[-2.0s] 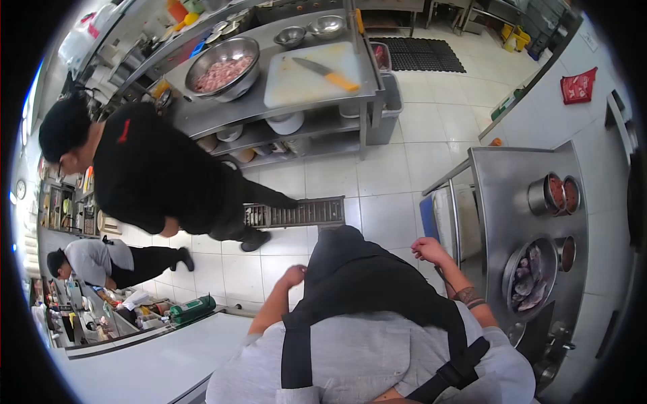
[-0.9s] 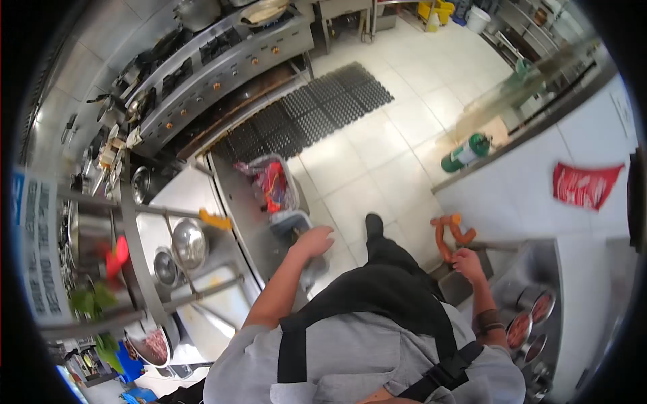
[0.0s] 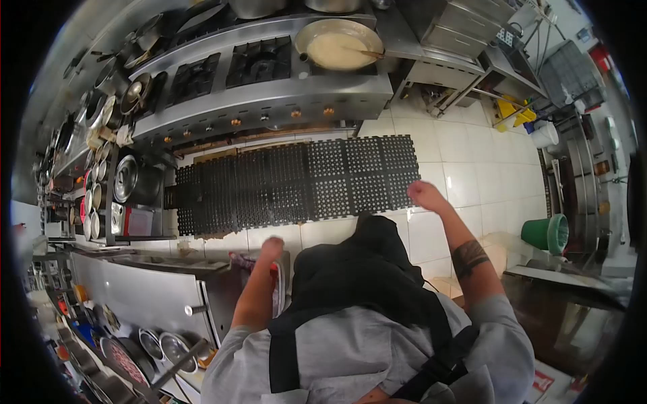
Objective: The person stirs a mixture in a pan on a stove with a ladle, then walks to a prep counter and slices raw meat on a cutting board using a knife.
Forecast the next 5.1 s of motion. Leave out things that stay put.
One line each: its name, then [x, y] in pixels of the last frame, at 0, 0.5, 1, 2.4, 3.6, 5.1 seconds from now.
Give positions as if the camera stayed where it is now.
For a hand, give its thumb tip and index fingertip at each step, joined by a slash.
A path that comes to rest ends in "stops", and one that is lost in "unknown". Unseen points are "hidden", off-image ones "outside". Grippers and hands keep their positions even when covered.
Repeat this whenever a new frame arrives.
long metal ladle with wooden handle: [362, 52] [359, 43] [346, 32] [352, 33] [375, 28] [359, 14]
left hand: [283, 246]/[281, 246] [298, 157]/[297, 161] [296, 121]/[290, 123] [301, 114]/[293, 118] stops
right hand: [407, 192]/[408, 192] [375, 53]/[387, 54] [372, 41]/[369, 45] [376, 42]/[378, 45] [410, 36]/[409, 35] [395, 14]/[394, 13]

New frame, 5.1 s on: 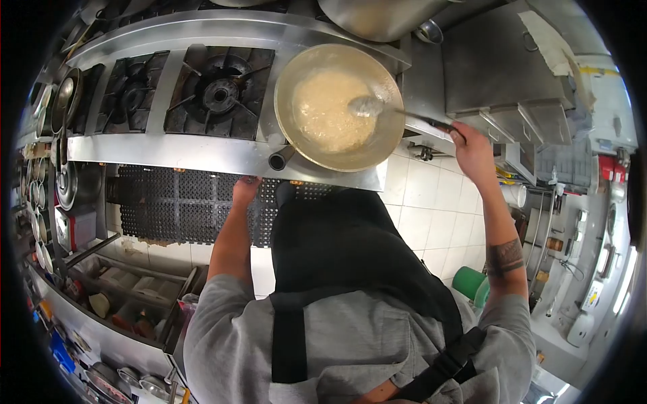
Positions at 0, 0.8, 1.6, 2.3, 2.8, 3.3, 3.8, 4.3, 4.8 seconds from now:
long metal ladle with wooden handle: [404, 113] [361, 124] [359, 113] [370, 160] [361, 116] [394, 131] [374, 129] [359, 125] [362, 127]
right hand: [454, 132]/[454, 123] [418, 139]/[414, 126] [403, 146]/[402, 133] [401, 182]/[398, 181] [401, 152]/[396, 150] [417, 162]/[419, 157] [399, 155]/[396, 154] [390, 150]/[388, 151] [396, 147]/[394, 147]

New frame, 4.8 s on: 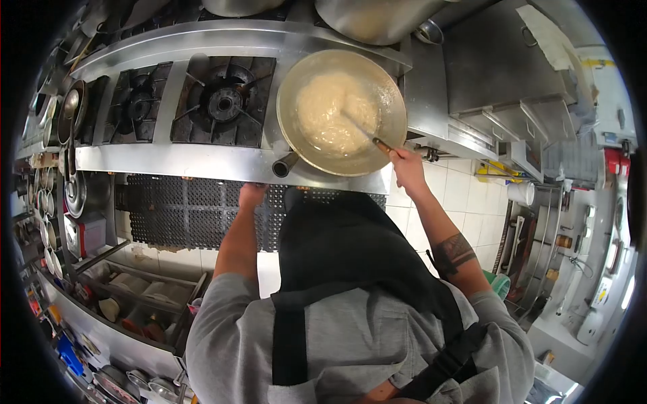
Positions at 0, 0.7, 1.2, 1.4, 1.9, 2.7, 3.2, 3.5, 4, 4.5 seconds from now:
long metal ladle with wooden handle: [364, 131] [396, 148] [398, 143] [364, 132] [364, 139] [375, 126] [365, 136] [391, 134] [381, 127] [369, 130]
right hand: [398, 151]/[397, 150] [428, 160]/[425, 163] [427, 157]/[425, 158] [398, 150]/[397, 152] [400, 154]/[399, 158] [406, 148]/[405, 148] [400, 150]/[400, 153] [418, 151]/[416, 153] [405, 149]/[405, 150] [398, 148]/[400, 148]

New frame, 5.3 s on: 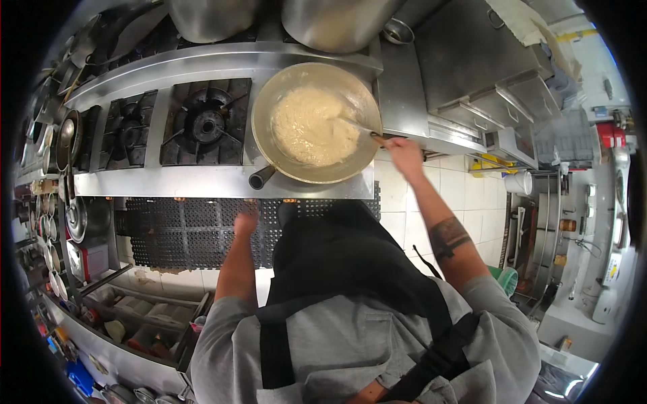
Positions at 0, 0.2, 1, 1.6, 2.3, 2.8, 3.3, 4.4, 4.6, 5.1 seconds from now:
long metal ladle with wooden handle: [362, 128] [361, 150] [372, 137] [365, 120] [389, 132] [370, 127] [354, 116] [377, 111] [360, 128] [380, 113]
left hand: [255, 211]/[248, 213] [257, 236]/[254, 233] [339, 301]/[338, 304] [327, 299]/[326, 299] [331, 305]/[332, 304] [307, 318]/[307, 317] [315, 308]/[314, 306] [320, 304]/[317, 302] [330, 306]/[329, 305] [329, 305]/[329, 304]
right hand: [393, 146]/[393, 146] [396, 150]/[397, 150] [399, 121]/[400, 124] [390, 114]/[397, 119] [410, 126]/[415, 134] [400, 122]/[401, 130] [386, 118]/[382, 117] [400, 94]/[394, 94] [391, 103]/[385, 104] [401, 96]/[396, 97]

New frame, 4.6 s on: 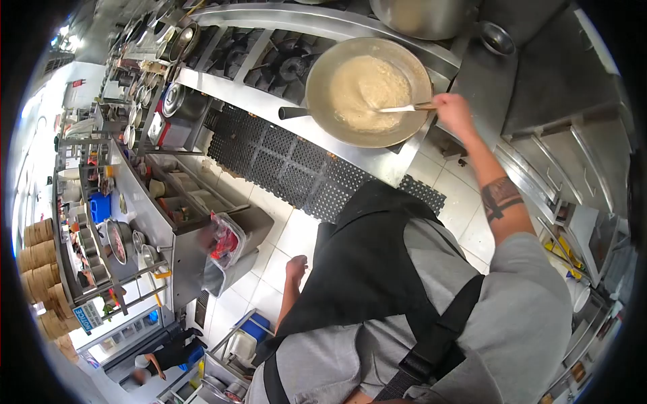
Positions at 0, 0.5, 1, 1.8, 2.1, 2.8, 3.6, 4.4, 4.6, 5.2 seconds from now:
long metal ladle with wooden handle: [400, 109] [426, 102] [425, 87] [428, 91] [422, 104] [396, 87] [416, 86] [430, 92] [398, 94] [415, 109]
left hand: [305, 258]/[307, 259] [303, 256]/[306, 257] [308, 262]/[311, 263] [313, 264]/[316, 266] [312, 260]/[315, 262] [310, 257]/[311, 257] [315, 261]/[318, 266] [316, 264]/[319, 264] [316, 262]/[318, 262] [314, 261]/[314, 260]
right hand: [441, 96]/[437, 96] [453, 92]/[450, 92] [454, 84]/[453, 83] [454, 87]/[450, 83] [454, 92]/[452, 91] [431, 91]/[427, 88] [448, 84]/[447, 84] [457, 83]/[455, 82] [437, 92]/[434, 90] [450, 97]/[450, 94]

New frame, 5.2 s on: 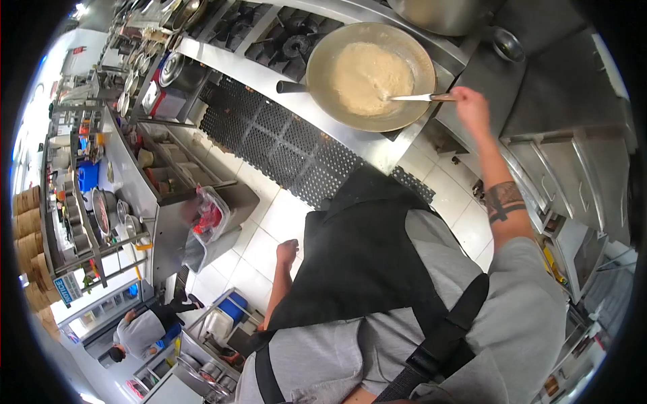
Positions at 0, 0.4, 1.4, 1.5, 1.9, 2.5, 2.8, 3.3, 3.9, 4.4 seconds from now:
long metal ladle with wooden handle: [417, 98] [413, 104] [404, 91] [408, 87] [423, 79] [411, 89] [406, 107] [417, 116] [402, 127] [386, 118]
brass stove knob: [295, 117] [295, 117] [295, 117] [295, 117] [295, 117] [295, 117] [295, 117] [281, 113] [287, 110] [290, 114]
left hand: [297, 242]/[297, 241] [300, 240]/[301, 240] [304, 243]/[304, 243] [303, 242]/[304, 243] [302, 244]/[303, 245] [300, 236]/[301, 237] [289, 207]/[289, 205] [297, 126]/[292, 118] [305, 119]/[304, 115] [306, 119]/[307, 121]
right hand: [454, 91]/[454, 89] [447, 116]/[447, 119] [444, 116]/[440, 119] [447, 112]/[443, 114] [451, 105]/[454, 103] [437, 106]/[440, 108] [447, 125]/[449, 123] [446, 155]/[455, 154] [412, 166]/[409, 170] [397, 145]/[394, 152]

